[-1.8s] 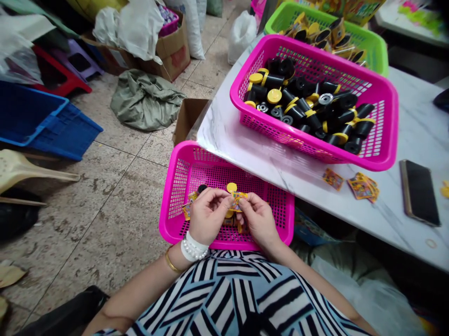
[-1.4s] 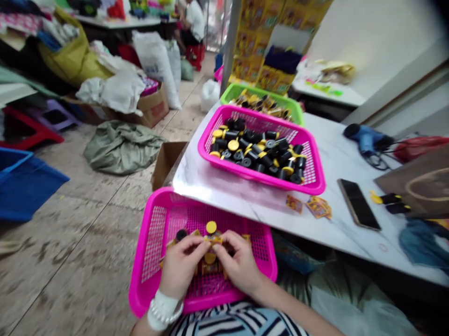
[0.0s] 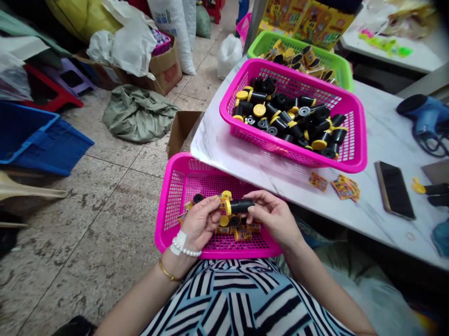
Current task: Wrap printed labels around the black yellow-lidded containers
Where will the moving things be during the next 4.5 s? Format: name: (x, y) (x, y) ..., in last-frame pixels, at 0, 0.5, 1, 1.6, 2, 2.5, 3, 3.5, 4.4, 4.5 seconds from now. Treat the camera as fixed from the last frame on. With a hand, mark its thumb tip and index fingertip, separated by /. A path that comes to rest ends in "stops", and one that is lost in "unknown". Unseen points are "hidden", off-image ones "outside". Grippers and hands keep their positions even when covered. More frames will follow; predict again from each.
yellow printed label sleeve: (222, 206) (233, 203) (228, 207) (222, 205) (224, 203) (224, 205) (227, 210) (226, 209) (230, 216) (230, 219)
black yellow-lidded container: (239, 206) (271, 178) (263, 177) (275, 173) (283, 175) (274, 181) (244, 209) (240, 208) (239, 218) (237, 221)
left hand: (222, 201)/(219, 201) (230, 200)/(227, 201) (224, 204)/(222, 205) (219, 202)/(217, 203) (219, 203)/(219, 202) (220, 202)/(218, 202) (225, 208)/(221, 208) (227, 206)/(225, 207) (239, 221)/(239, 214) (242, 224)/(242, 218)
right hand: (249, 209)/(247, 200) (274, 179)/(271, 171) (265, 177)/(268, 184) (273, 179)/(283, 164) (282, 180)/(291, 172) (267, 185)/(273, 170) (248, 212)/(240, 197) (241, 213)/(238, 202) (238, 229)/(237, 209) (237, 236)/(235, 208)

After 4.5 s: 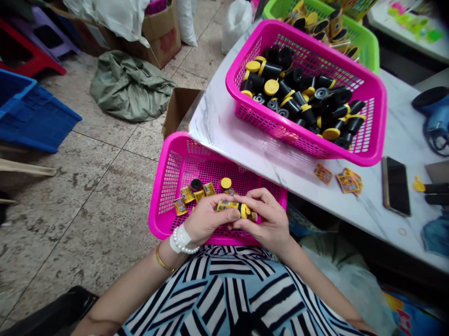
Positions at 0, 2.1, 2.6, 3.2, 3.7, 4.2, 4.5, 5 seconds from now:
yellow printed label sleeve: (229, 207) hidden hidden (244, 208) (215, 206) (220, 207) (222, 201) (228, 199)
black yellow-lidded container: (236, 210) hidden hidden (247, 205) (222, 205) (227, 207) (228, 203) (230, 198)
translucent white plastic bag: (358, 294) (336, 300) (336, 299) (353, 310) (360, 285) stops
right hand: (235, 224)/(236, 196) (387, 308)/(386, 319) outside (331, 298)/(333, 307) (256, 205)/(248, 194) (240, 209)/(234, 198) (238, 202)/(233, 196) (238, 207)/(231, 192)

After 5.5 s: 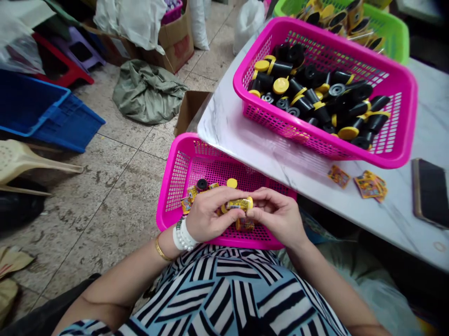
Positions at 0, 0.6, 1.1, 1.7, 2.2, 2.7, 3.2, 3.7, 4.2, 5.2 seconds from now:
yellow printed label sleeve: (237, 204) (228, 200) (229, 202) (233, 202) (236, 205) (237, 212) (239, 204) (232, 213) hidden hidden
black yellow-lidded container: (239, 204) (230, 200) (232, 202) (235, 202) (237, 206) (238, 213) (240, 206) (234, 217) hidden hidden
yellow printed label sleeve: (339, 175) (339, 175) (339, 175) (339, 175) (339, 175) (339, 175) (339, 175) (339, 175) (339, 175) (308, 189)
left hand: (242, 212)/(249, 194) (232, 206)/(234, 192) (236, 204)/(236, 199) (239, 209)/(242, 199) (234, 203)/(236, 203) (237, 199)/(240, 202) (238, 193)/(233, 206) (237, 200)/(233, 208) (236, 205)/(227, 205) (240, 216)/(244, 205)
right hand: (247, 212)/(248, 198) (237, 210)/(238, 199) (241, 211)/(239, 200) (239, 208)/(239, 200) (247, 211)/(247, 205) (241, 214)/(239, 208) (240, 215)/(242, 207) (242, 231)/(240, 221) (331, 186)/(327, 172) (315, 190)/(311, 191)

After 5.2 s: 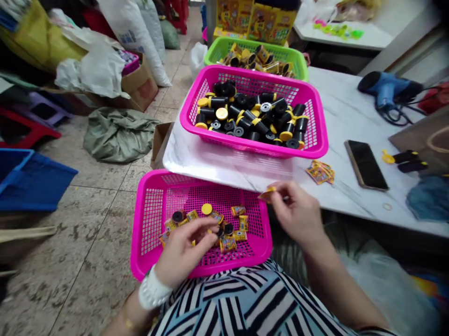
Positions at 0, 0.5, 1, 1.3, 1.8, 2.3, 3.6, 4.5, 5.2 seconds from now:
yellow printed label sleeve: (267, 193) (219, 225) (218, 217) (215, 220) (206, 219) (208, 217) (209, 213) (208, 212) (205, 218)
black yellow-lidded container: hidden hidden hidden hidden hidden (286, 136) (240, 200) (222, 207) (215, 218)
left hand: (215, 236)/(219, 224) (219, 219)/(218, 223) (200, 218)/(206, 223) (207, 219)/(210, 223) (204, 213)/(207, 218) (204, 217)/(206, 219) (208, 212)/(208, 214) (208, 211)/(207, 212) (209, 218)/(211, 212)
right hand: (272, 193)/(271, 194) (220, 222)/(225, 225) (223, 213)/(228, 226) (221, 220)/(225, 230) (239, 190)/(239, 195) (278, 143)/(285, 143) (240, 205)/(240, 188) (222, 212)/(227, 203) (217, 229)/(217, 212)

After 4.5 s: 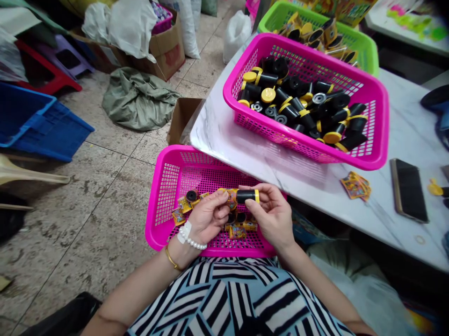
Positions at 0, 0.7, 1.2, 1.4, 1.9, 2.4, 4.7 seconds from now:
yellow printed label sleeve: (229, 197) (225, 202) (229, 208) (227, 208) (229, 214) (230, 214) hidden
black yellow-lidded container: (247, 196) (236, 205) (233, 209) (232, 208) (233, 215) (232, 214) hidden
left hand: (231, 196)/(227, 197) (231, 203)/(231, 198) (229, 206)/(229, 205) (236, 218)/(235, 205) (229, 212)/(232, 210) (234, 221)/(240, 210) unknown
right hand: (247, 201)/(253, 193) (236, 216)/(240, 199) (241, 219)/(239, 207) (237, 217)/(236, 208) (241, 222)/(236, 208) (237, 218)/(235, 213) (356, 181)/(351, 181)

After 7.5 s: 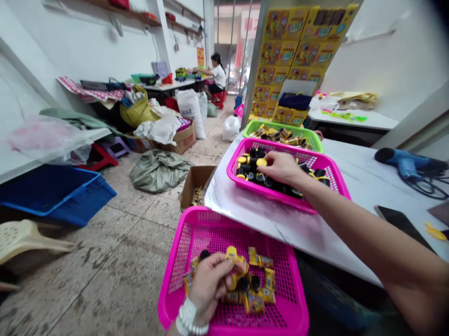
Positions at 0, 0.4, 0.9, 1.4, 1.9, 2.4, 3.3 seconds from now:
yellow printed label sleeve: (237, 265) (234, 252) (240, 250) (237, 248) (235, 248) (236, 255) (239, 254)
black yellow-lidded container: (262, 164) (262, 235) (275, 218) (253, 240) (248, 245) (253, 251) (249, 255)
left hand: (234, 259)/(234, 266) (233, 251)/(232, 252) (239, 249)/(238, 252) (235, 247)/(233, 247) (235, 246)/(234, 248) (235, 250)/(231, 258) (232, 249)/(230, 246)
right hand: (261, 169)/(265, 167) (270, 240)/(270, 234) (276, 222)/(272, 210) (255, 242)/(251, 233) (249, 252)/(248, 239) (256, 257)/(257, 244) (249, 264)/(250, 249)

